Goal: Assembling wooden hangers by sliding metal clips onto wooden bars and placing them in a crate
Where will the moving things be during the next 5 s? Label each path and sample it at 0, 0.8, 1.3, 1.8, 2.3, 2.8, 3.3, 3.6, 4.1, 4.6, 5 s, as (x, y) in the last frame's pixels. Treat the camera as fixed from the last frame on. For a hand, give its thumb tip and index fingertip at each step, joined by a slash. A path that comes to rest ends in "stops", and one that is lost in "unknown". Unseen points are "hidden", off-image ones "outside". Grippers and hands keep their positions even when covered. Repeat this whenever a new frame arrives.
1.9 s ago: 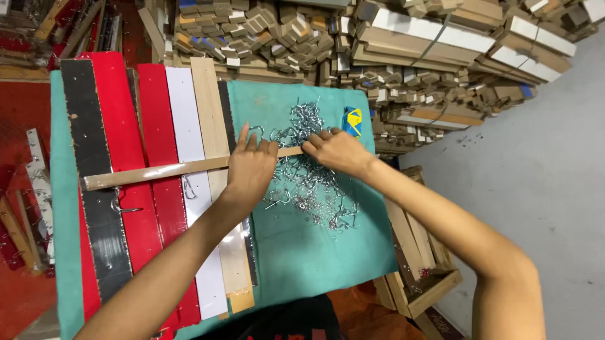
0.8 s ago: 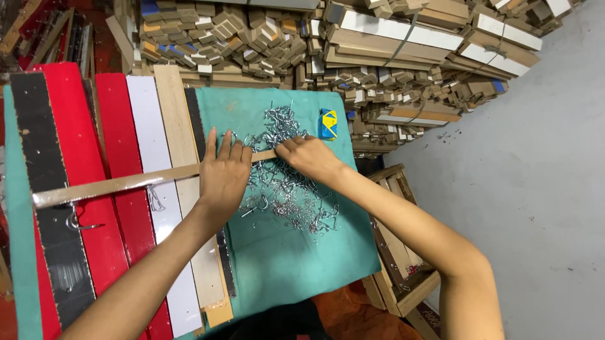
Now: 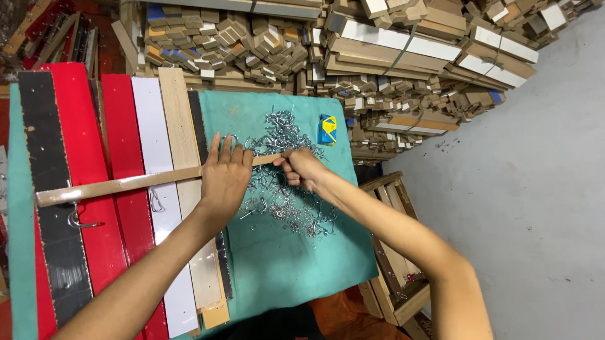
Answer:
light wooden bar with metal hooks: (181, 174) (221, 154) (234, 146) (230, 146) (231, 147) (231, 147) (231, 147) (226, 151) (235, 145) stops
left hand: (238, 161)/(244, 155) (240, 156)/(239, 145) (245, 156)/(244, 137) (239, 151)/(236, 142) (255, 160)/(257, 146) (274, 187)/(279, 176) (248, 171)/(250, 153) (199, 185)/(173, 144) (197, 177)/(186, 164) (198, 172)/(188, 165) (191, 170)/(179, 169)
right hand: (284, 153)/(276, 164) (302, 122)/(300, 133) (279, 145)/(274, 150) (276, 189)/(273, 189) (288, 200)/(282, 197) (295, 198)/(285, 195) (289, 199)/(288, 200) (292, 189)/(289, 190) (219, 163)/(216, 161) (195, 164)/(192, 164) (195, 164)/(198, 167)

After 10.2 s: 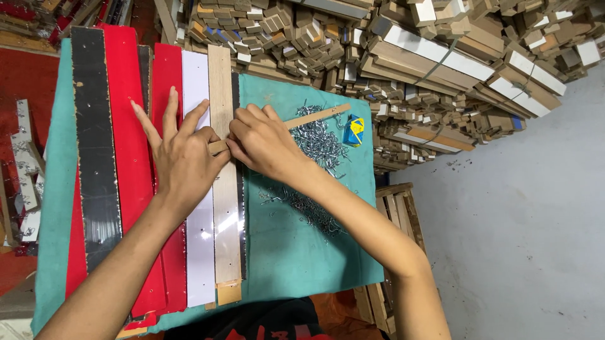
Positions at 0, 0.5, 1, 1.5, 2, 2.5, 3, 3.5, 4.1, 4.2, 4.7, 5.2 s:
right hand: (229, 140)/(239, 141) (233, 138)/(236, 140) (232, 146)/(239, 140) (228, 143)/(241, 144) (230, 134)/(239, 138) (228, 140)/(238, 141) (239, 138)/(236, 135) (240, 141)/(239, 135) (243, 142)/(243, 141) (232, 138)/(244, 152) (233, 146)/(231, 141) (239, 139)/(235, 137)

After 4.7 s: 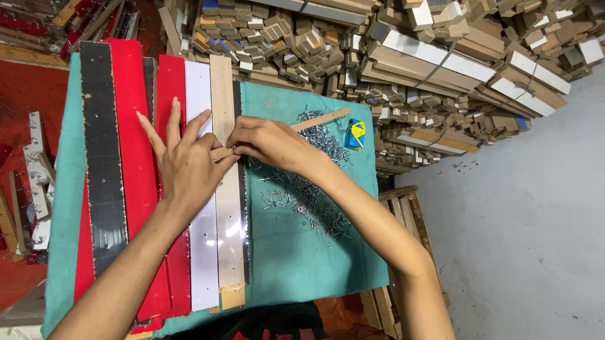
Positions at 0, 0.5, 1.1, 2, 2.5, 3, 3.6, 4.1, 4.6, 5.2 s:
left hand: (240, 153)/(218, 143) (234, 153)/(218, 141) (233, 155)/(217, 143) (234, 156)/(225, 146) (208, 138)/(232, 130) (207, 127)/(232, 123) (207, 128)/(230, 129) (238, 162)/(230, 138) (234, 196)/(230, 141) (230, 181)/(230, 141)
right hand: (235, 153)/(232, 147) (240, 145)/(237, 143) (228, 151)/(246, 159) (233, 152)/(235, 146) (214, 183)/(216, 134) (211, 183)/(219, 140) (210, 184)/(218, 140) (250, 176)/(249, 135) stops

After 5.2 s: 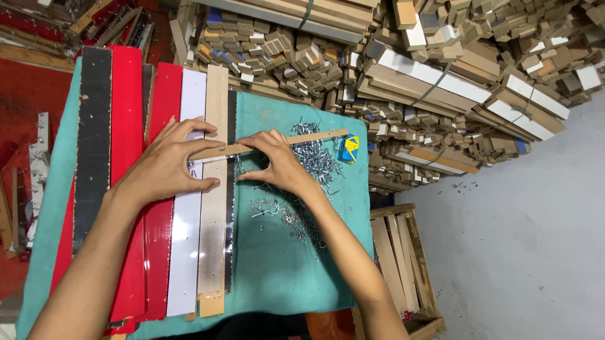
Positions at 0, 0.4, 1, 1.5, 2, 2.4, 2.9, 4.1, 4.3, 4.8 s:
light wooden bar with metal hooks: (261, 145) (263, 146) (261, 146) (257, 146) (260, 145) (255, 146) (261, 146) (246, 164) (245, 174) (312, 203)
left hand: (217, 188)/(220, 149) (218, 188)/(221, 150) (213, 157)/(213, 152) (278, 159)/(279, 151) (286, 174)/(287, 141) (285, 167)/(282, 139) (285, 165)/(283, 141) (258, 163)/(249, 154) (264, 162)/(245, 156) (344, 227)/(326, 195)
right hand: (238, 181)/(238, 142) (240, 184)/(237, 144) (280, 155)/(279, 140) (331, 135)/(332, 129) (328, 133)/(329, 133) (326, 135)/(329, 132) (317, 154)/(321, 142) (287, 164)/(288, 144) (285, 179)/(288, 157) (339, 216)/(348, 200)

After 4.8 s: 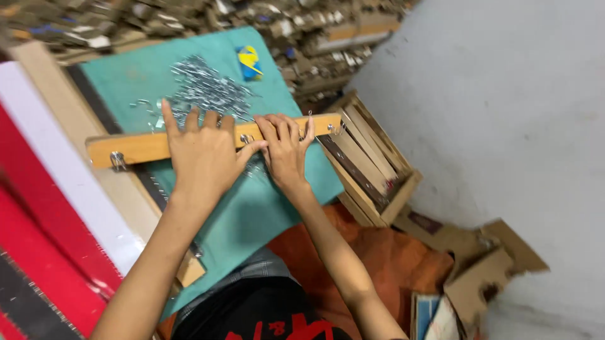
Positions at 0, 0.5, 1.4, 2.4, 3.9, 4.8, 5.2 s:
light wooden bar with metal hooks: (221, 139) (311, 133) (360, 164) (347, 167) stops
left hand: (261, 144)/(228, 123) (324, 146)/(322, 123) (358, 165)/(361, 163) (340, 167)/(343, 162) (337, 171)/(345, 161) (339, 172)/(346, 159) (348, 170)/(344, 158)
right hand: (258, 137)/(257, 117) (331, 149)/(343, 128) (367, 176)/(371, 173) (358, 180)/(360, 172) (352, 178)/(359, 173) stops

